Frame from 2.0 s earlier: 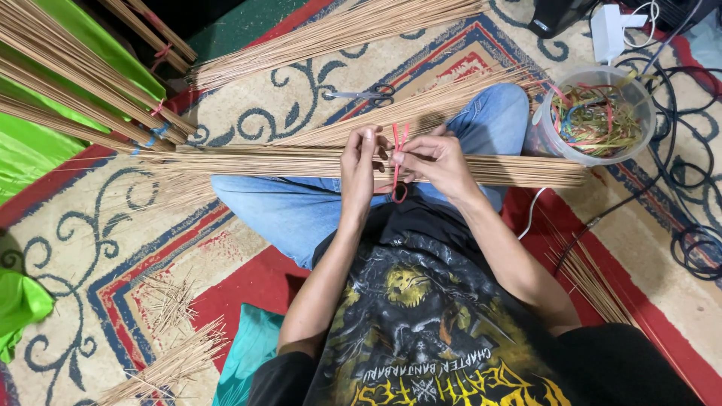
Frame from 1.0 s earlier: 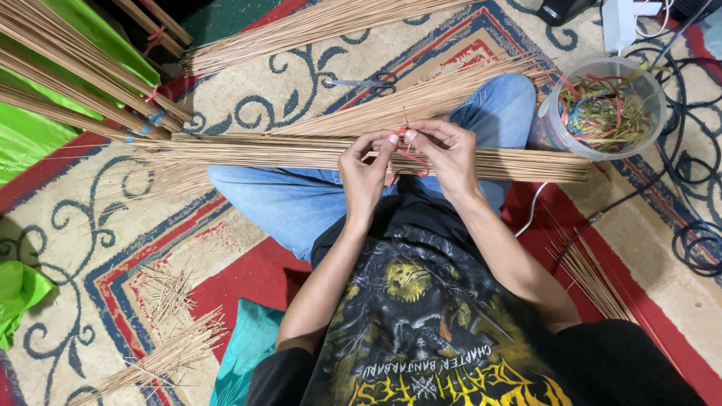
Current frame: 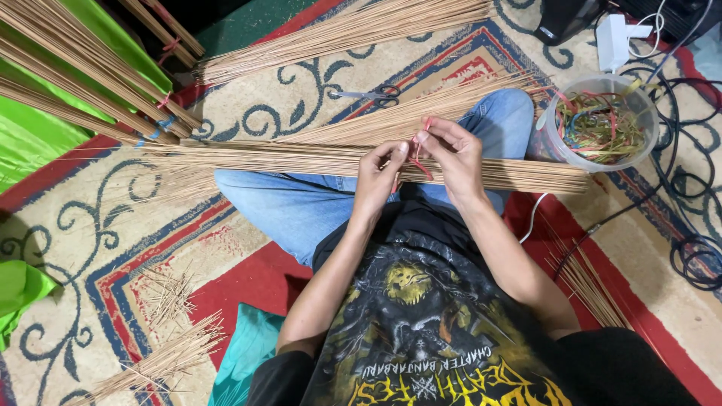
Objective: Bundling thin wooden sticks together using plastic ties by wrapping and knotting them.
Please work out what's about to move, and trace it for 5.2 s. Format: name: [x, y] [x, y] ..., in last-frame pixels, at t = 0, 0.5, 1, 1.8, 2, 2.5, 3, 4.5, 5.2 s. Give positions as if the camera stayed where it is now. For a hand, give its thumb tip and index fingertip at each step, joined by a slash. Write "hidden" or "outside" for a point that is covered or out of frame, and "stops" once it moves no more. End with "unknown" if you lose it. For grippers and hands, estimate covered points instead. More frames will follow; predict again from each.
red plastic tie: [414, 152] [403, 154] [411, 159] [405, 162] [409, 166] [400, 172] [389, 160] [400, 166] [394, 168]
left hand: [404, 143]/[410, 141] [394, 141]/[408, 148] [412, 162]/[408, 186] [409, 165]/[417, 157] [409, 168]/[417, 167] [396, 172]/[403, 175] [397, 174]/[397, 160] [405, 167]/[405, 160] [393, 157]/[395, 148]
right hand: [419, 134]/[424, 121] [420, 132]/[418, 132] [415, 151]/[420, 150] [419, 148]/[421, 140] [418, 152]/[414, 124] [410, 170]/[400, 166] [406, 161]/[404, 160] [404, 156]/[402, 147] [394, 173]/[393, 160]

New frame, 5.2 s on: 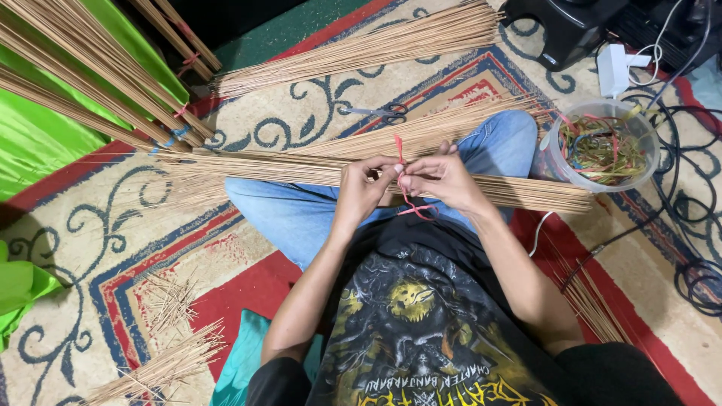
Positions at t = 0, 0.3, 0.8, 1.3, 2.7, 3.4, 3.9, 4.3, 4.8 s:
red plastic tie: [403, 180] [405, 184] [409, 184] [403, 169] [402, 162] [413, 169] [408, 187] [403, 191] [414, 184]
left hand: [402, 169]/[404, 161] [403, 168]/[402, 153] [405, 170]/[404, 151] [387, 153]/[391, 151] [400, 162]/[404, 160] [404, 177]/[408, 183] [396, 185]/[393, 191] [392, 190]/[393, 195] [402, 191]/[400, 175]
right hand: [403, 185]/[402, 172] [402, 184]/[401, 180] [409, 175]/[407, 164] [417, 161]/[415, 158] [413, 157]/[417, 146] [431, 158]/[429, 136] [403, 194]/[394, 166] [413, 196]/[403, 191] [425, 184]/[417, 178]

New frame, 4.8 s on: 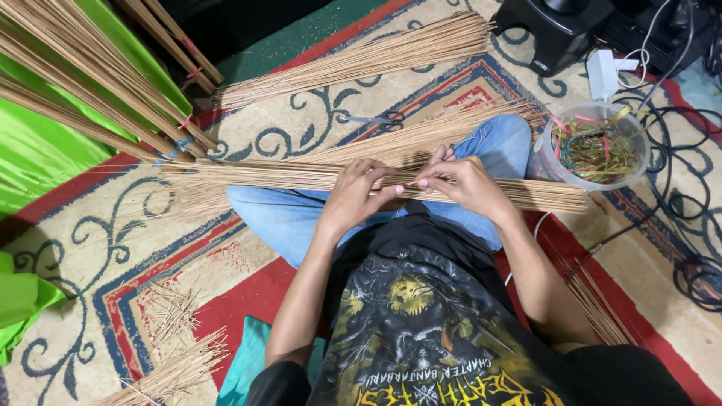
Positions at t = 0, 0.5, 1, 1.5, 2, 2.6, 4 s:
red plastic tie: [411, 184] [410, 184] [404, 189] [410, 197] [407, 180] [411, 178] [425, 171]
left hand: [400, 191]/[397, 175] [412, 193]/[413, 187] [403, 181]/[406, 174] [407, 193]/[409, 199] [406, 179]/[409, 181] [412, 186]/[414, 183] [410, 170]/[410, 173]
right hand: [421, 184]/[414, 178] [413, 182]/[410, 180] [404, 172]/[402, 177] [415, 200]/[413, 197] [412, 180]/[417, 184] [412, 179]/[410, 179] [414, 174]/[444, 169]

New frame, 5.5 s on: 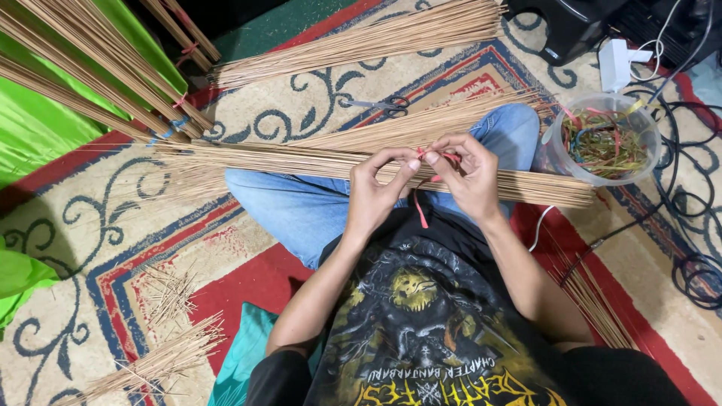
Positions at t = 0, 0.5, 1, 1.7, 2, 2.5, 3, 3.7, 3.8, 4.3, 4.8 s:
left hand: [420, 167]/[419, 155] [415, 161]/[417, 156] [422, 166]/[423, 165] [415, 164]/[417, 163] [418, 165]/[421, 164] [418, 165]/[420, 163] [413, 161]/[417, 160] [419, 162]/[425, 154] [419, 163]/[424, 158] [417, 164]/[417, 154] [426, 178]/[431, 169]
right hand: [427, 156]/[434, 146] [417, 163]/[421, 154] [420, 163]/[425, 156] [424, 160]/[439, 148] [420, 161]/[427, 150] [424, 164]/[439, 157] [420, 168]/[442, 164] [428, 168]/[453, 167] [430, 166]/[456, 165] [425, 166]/[454, 165] [435, 174]/[463, 174]

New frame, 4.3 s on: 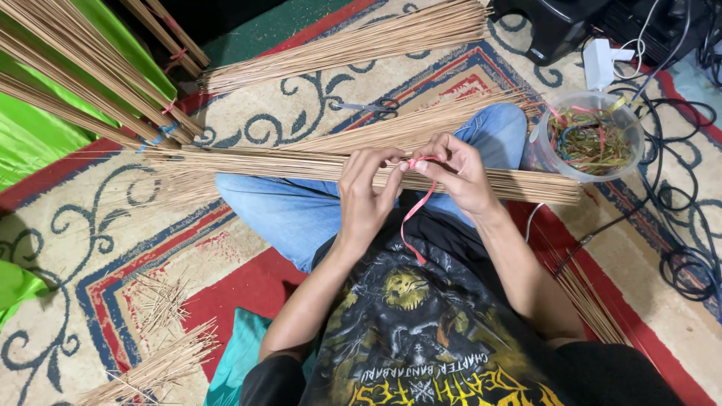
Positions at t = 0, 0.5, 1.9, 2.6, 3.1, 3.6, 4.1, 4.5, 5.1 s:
left hand: [405, 165]/[405, 155] [415, 179]/[420, 170] [409, 171]/[411, 168] [415, 177]/[425, 179] [416, 174]/[417, 150] [413, 167]/[406, 164] [422, 172]/[420, 158] [377, 148]/[380, 147] [415, 166]/[421, 158]
right hand: [414, 166]/[443, 165] [424, 174]/[451, 173] [416, 176]/[424, 160] [422, 188]/[416, 169] [421, 172]/[426, 152] [424, 168]/[426, 154] [416, 172]/[429, 163] [421, 163]/[422, 152] [415, 168]/[435, 147]

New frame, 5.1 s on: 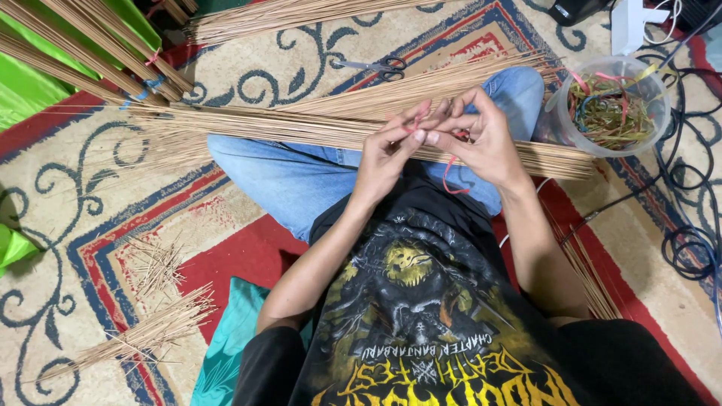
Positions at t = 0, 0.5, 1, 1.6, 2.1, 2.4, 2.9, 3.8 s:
red plastic tie: [446, 135] [435, 142] [416, 136] [430, 133] [427, 142] [419, 161] [390, 172] [407, 174]
left hand: [425, 135]/[432, 127] [397, 121]/[400, 128] [404, 118]/[410, 125] [355, 104]/[370, 88] [430, 141]/[433, 128] [427, 149]/[433, 149] [404, 163]/[403, 168] [408, 130]/[420, 125]
right hand: [425, 137]/[449, 114] [417, 150]/[415, 133] [413, 142]/[404, 145] [422, 130]/[415, 130] [425, 128]/[423, 126] [430, 121]/[428, 126] [426, 121]/[423, 122] [444, 111]/[442, 109]

